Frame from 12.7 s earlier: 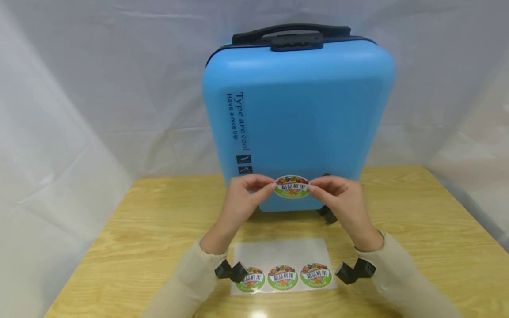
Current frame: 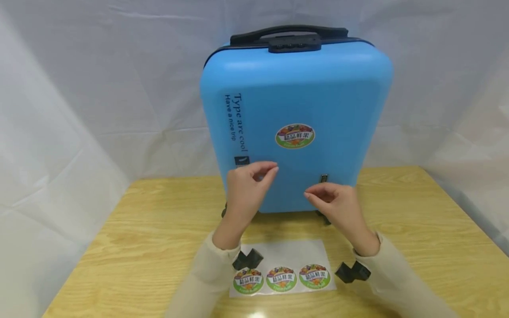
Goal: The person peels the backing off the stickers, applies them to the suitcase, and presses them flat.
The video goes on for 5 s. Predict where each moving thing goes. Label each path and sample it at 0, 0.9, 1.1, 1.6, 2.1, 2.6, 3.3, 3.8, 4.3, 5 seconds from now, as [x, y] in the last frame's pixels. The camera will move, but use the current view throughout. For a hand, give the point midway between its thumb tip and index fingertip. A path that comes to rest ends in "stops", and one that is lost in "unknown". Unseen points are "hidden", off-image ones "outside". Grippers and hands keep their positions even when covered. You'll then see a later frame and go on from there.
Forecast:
oval fruit sticker: [314, 276] [314, 276] [314, 276] [314, 276] [314, 276] [314, 276] [314, 276] [314, 276] [317, 269] [306, 261]
white sticker backing sheet: [282, 266] [282, 266] [282, 266] [282, 266] [282, 266] [282, 266] [282, 266] [282, 266] [282, 267] [275, 257]
left hand: [271, 167] [267, 199] [265, 206] [269, 220] [279, 234] [285, 243] [287, 245] [287, 245] [288, 246] [291, 251]
right hand: [297, 194] [308, 228] [311, 233] [320, 250] [321, 265] [322, 270] [319, 274] [318, 275] [319, 266] [313, 254]

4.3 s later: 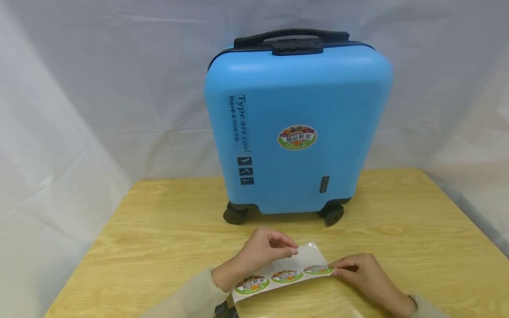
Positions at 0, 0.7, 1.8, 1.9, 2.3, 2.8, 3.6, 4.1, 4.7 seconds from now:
oval fruit sticker: [318, 269] [307, 262] [303, 256] [303, 256] [302, 257] [303, 260] [303, 259] [303, 258] [299, 256]
white sticker backing sheet: [284, 268] [276, 257] [273, 252] [273, 252] [275, 250] stops
left hand: [289, 247] [293, 251] [300, 254] [300, 254] [300, 253] [301, 255] [298, 255] [296, 255] [291, 253]
right hand: [320, 266] [314, 254] [307, 250] stops

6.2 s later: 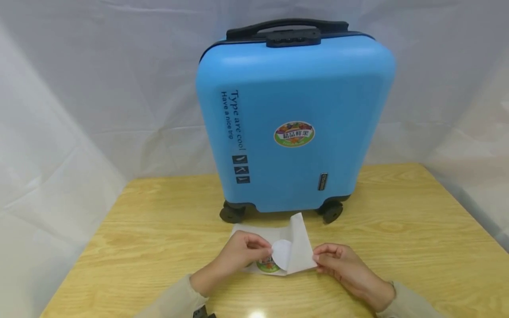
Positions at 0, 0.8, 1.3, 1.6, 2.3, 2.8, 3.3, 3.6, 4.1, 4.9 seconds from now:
oval fruit sticker: [282, 254] [275, 246] [277, 242] [282, 236] [291, 232] [297, 227] [289, 219] [288, 220] [289, 221] [292, 219]
left hand: [265, 248] [257, 240] [258, 237] [262, 233] [272, 229] [281, 227] [287, 229] [289, 230] [284, 229] [268, 213]
right hand: [305, 253] [310, 252] [311, 255] [308, 247] [292, 227] [290, 221] [288, 221] [289, 222] [291, 221] [300, 219]

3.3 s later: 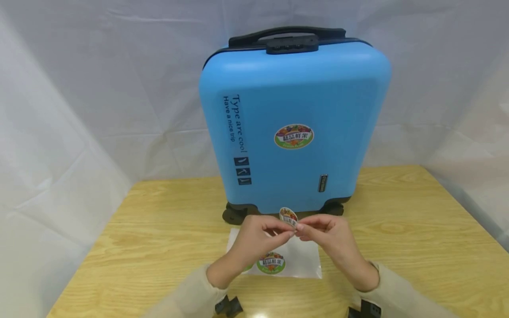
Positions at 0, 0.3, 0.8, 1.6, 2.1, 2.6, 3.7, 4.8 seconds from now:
oval fruit sticker: [289, 219] [288, 220] [290, 221] [293, 219] [293, 217] [294, 204] [296, 175] [294, 165]
left hand: [287, 229] [289, 230] [285, 229] [270, 214] [270, 214] [270, 203] [273, 177] [273, 169]
right hand: [289, 222] [290, 222] [292, 221] [300, 220] [302, 218] [301, 203] [304, 173] [300, 167]

